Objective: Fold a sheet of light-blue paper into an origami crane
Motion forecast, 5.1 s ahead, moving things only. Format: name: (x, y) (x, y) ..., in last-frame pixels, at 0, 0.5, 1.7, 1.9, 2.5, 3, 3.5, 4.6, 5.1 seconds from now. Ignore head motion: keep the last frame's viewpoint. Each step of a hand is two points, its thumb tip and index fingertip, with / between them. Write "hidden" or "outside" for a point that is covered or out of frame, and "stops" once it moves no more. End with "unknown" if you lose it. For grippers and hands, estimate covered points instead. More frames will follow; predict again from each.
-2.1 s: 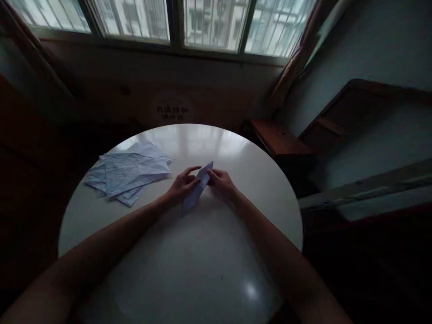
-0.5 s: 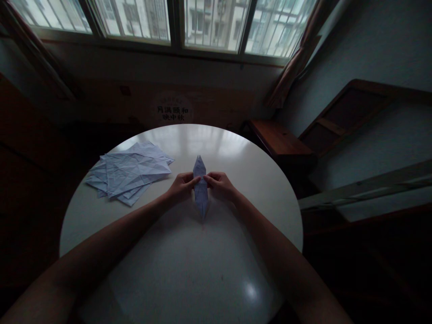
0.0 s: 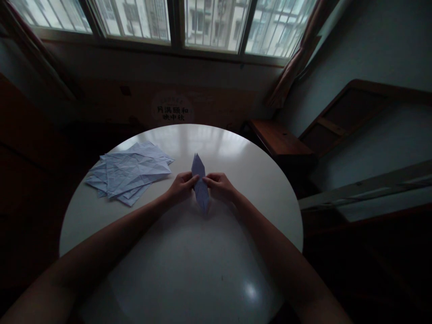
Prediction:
folded light-blue origami paper: (200, 184) (201, 190) stops
right hand: (202, 179)/(205, 185) (200, 183)/(208, 191) (197, 190)/(210, 192) (197, 190)/(208, 193) stops

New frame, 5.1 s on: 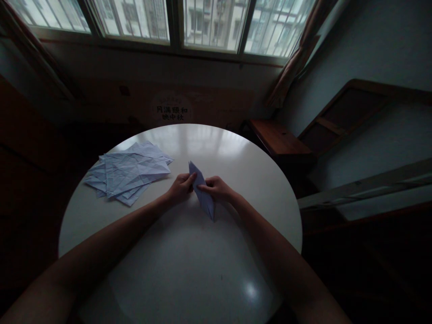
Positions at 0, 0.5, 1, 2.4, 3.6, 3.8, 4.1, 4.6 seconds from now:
left hand: (198, 175)/(192, 187) (199, 175)/(193, 186) (198, 175)/(192, 187) (198, 175)/(192, 188) (196, 173)/(198, 178) (196, 174)/(194, 180) stops

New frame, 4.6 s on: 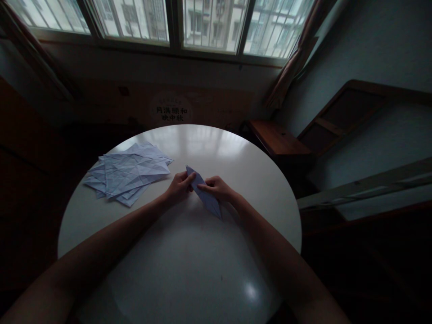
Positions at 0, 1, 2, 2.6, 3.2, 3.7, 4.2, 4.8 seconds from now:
folded light-blue origami paper: (205, 193) (205, 193) (204, 193) (205, 193) (206, 193) (209, 192) (202, 192) (200, 185)
left hand: (196, 175)/(194, 181) (197, 175)/(194, 181) (197, 174)/(193, 181) (197, 175)/(194, 181) (194, 172)/(193, 178) (202, 182)/(195, 183) stops
right hand: (198, 187)/(208, 192) (197, 187)/(209, 192) (197, 187)/(209, 192) (197, 187)/(208, 193) (200, 188)/(208, 194) (200, 181)/(210, 188) (200, 181)/(207, 192) (203, 175)/(201, 186)

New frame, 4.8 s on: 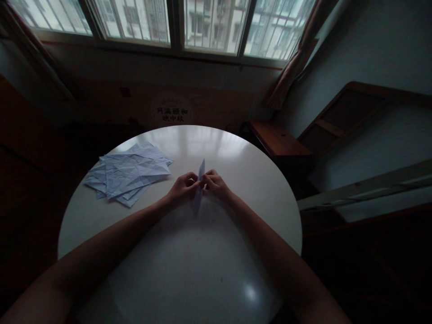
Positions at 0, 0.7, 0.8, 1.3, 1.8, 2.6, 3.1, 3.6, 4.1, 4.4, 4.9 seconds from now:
folded light-blue origami paper: (200, 185) (198, 180) (199, 181) (201, 181) (200, 169) (202, 168) (201, 169) (201, 172) (201, 174) (200, 177) (201, 182)
left hand: (203, 182)/(198, 184) (198, 176)/(196, 171) (197, 177)/(195, 166) (200, 180)/(200, 175) (200, 179)/(199, 177) (201, 179)/(198, 179) (201, 179)/(197, 174) (200, 180)/(197, 176) (199, 177)/(197, 166) (197, 174)/(197, 172) (200, 179)/(198, 177)
right hand: (203, 176)/(201, 187) (205, 175)/(203, 177) (206, 176)/(203, 176) (207, 178)/(204, 174) (204, 178)/(203, 176) (204, 179)/(207, 179) (202, 180)/(206, 177) (204, 177)/(207, 164) (203, 180)/(202, 168) (202, 183)/(201, 170) (202, 180)/(205, 183)

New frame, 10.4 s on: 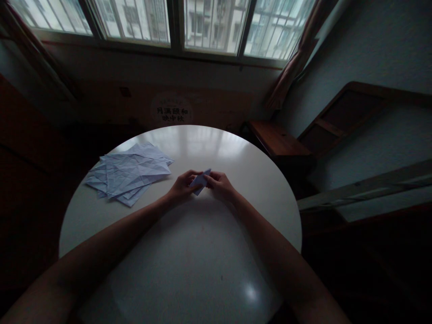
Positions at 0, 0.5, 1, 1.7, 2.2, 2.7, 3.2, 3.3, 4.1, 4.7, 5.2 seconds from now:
folded light-blue origami paper: (200, 181) (199, 178) (199, 179) (204, 177) (204, 179) (203, 179) (205, 182) (205, 181) (204, 178) (203, 169) (203, 170)
left hand: (204, 186)/(202, 175) (200, 184)/(202, 173) (199, 185)/(202, 175) (200, 179)/(202, 170) (201, 181)/(200, 166) (203, 185)/(203, 169) (203, 183)/(203, 168) (203, 182)/(203, 169) (198, 175)/(198, 183) (202, 182)/(201, 171) (202, 182)/(199, 178)
right hand: (204, 175)/(206, 182) (204, 178)/(205, 182) (203, 181)/(206, 182) (209, 173)/(211, 175) (207, 172)/(207, 175) (207, 173)/(206, 174) (205, 176)/(206, 181) (205, 176)/(206, 180) (207, 172)/(208, 176) (202, 178)/(203, 176) (201, 179)/(204, 176)

